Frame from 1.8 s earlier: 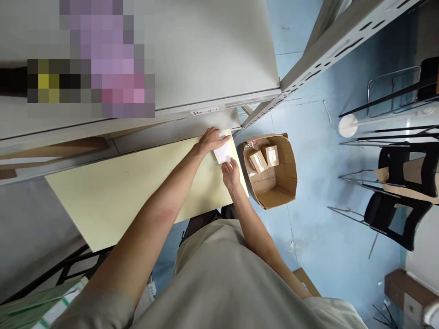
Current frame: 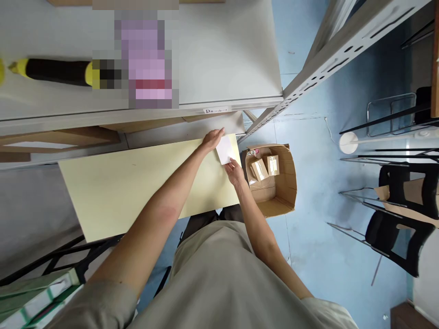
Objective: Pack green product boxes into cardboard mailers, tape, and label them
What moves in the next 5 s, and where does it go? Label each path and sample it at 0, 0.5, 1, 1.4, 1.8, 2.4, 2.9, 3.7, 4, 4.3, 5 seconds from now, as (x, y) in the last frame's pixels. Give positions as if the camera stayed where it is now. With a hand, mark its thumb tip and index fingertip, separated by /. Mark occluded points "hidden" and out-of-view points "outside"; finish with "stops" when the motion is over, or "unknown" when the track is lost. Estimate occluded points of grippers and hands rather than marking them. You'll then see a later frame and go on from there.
green product box: hidden hidden outside outside outside outside outside (55, 302) (82, 277) (96, 255) (112, 207)

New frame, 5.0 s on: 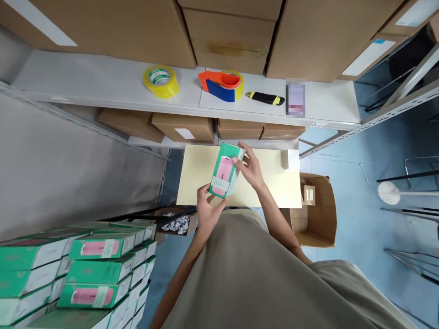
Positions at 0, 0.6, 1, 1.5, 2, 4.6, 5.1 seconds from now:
green product box: (226, 170) (234, 170) (235, 173) (228, 173) (232, 179) (229, 179) (226, 183)
left hand: (228, 197)/(215, 186) (228, 194)/(219, 188) (226, 198)/(217, 189) (228, 200)/(215, 188) (224, 205)/(217, 197) (219, 197)/(216, 186) (224, 180)/(219, 170)
right hand: (234, 156)/(236, 143) (239, 151)/(239, 142) (241, 159)/(245, 149) (233, 163)/(239, 148) (238, 164)/(239, 155) (244, 175)/(244, 165) (229, 179)/(223, 189)

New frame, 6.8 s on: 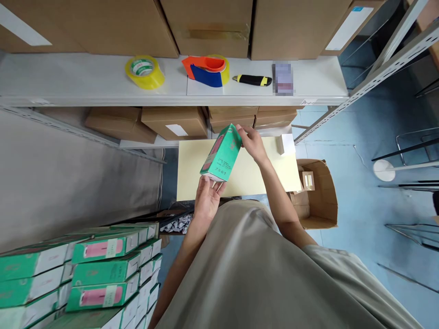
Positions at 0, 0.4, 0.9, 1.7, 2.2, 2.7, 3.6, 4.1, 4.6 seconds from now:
green product box: (222, 154) (219, 167) (198, 168) (195, 157) stops
brown cardboard mailer: hidden hidden hidden hidden outside outside outside outside (199, 195)
left hand: (207, 175)/(212, 172) (209, 182)/(207, 182) (197, 175)/(192, 178) (161, 209)/(163, 209) outside outside outside outside (164, 221)/(163, 212)
right hand: (236, 124)/(233, 132) (218, 153)/(225, 151) (197, 161)/(200, 156) (171, 190)/(175, 187) outside/(104, 323) outside outside outside/(83, 299) (241, 187)/(244, 176)

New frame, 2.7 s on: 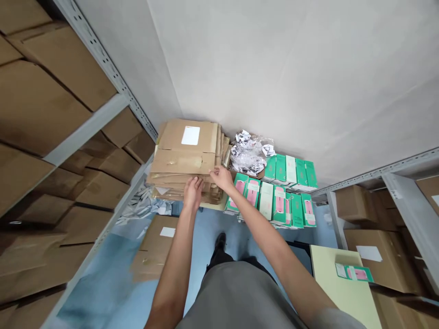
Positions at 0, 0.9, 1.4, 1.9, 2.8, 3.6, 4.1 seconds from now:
brown cardboard mailer: (185, 148) (188, 141) (305, 185) (381, 313) outside outside outside
left hand: (197, 177)/(193, 176) (183, 159)/(184, 158) (294, 188)/(289, 184) (379, 290)/(368, 277) outside/(393, 322) (398, 328)/(400, 321) outside/(399, 315)
right hand: (210, 172)/(211, 171) (210, 165)/(216, 169) (352, 244)/(349, 244) outside outside outside outside

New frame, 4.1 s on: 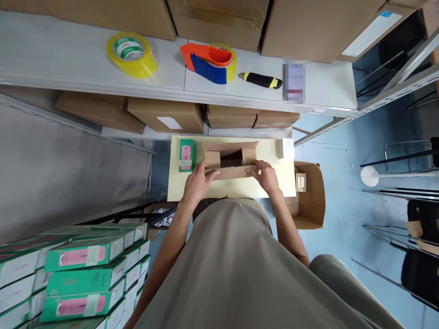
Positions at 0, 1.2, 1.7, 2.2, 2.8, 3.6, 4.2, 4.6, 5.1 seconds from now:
brown cardboard mailer: (230, 161) (232, 165) (229, 167) (229, 165) (230, 168) (228, 176) stops
orange and blue tape dispenser: (209, 63) (209, 63) (209, 63) (209, 63) (209, 63) (209, 63) (209, 63) (206, 62) (218, 95)
left hand: (217, 172)/(208, 157) (216, 160)/(214, 156) (210, 163)/(208, 161) (212, 161)/(208, 158) (206, 154)/(209, 151) (209, 146)/(195, 163) (198, 105)/(197, 122) (202, 122)/(209, 108) (209, 143)/(208, 136)

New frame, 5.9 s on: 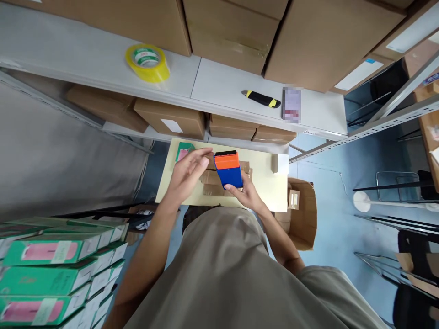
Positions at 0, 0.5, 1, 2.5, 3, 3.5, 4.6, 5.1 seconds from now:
brown cardboard mailer: (215, 179) (215, 179) (215, 179) (215, 179) (215, 179) (239, 167) (241, 168) (237, 166)
orange and blue tape dispenser: (228, 170) (231, 177) (232, 190) hidden (232, 170) (274, 174) (265, 184) (266, 185)
left hand: (210, 160)/(213, 153) (224, 160)/(218, 162) (216, 176)/(214, 179) (205, 170)/(203, 174) (210, 167)/(206, 169) (209, 167)/(205, 169) (204, 169)/(201, 171) (206, 172)/(205, 171)
right hand: (224, 184)/(225, 172) (229, 192)/(232, 185) (232, 197)/(240, 198) unknown

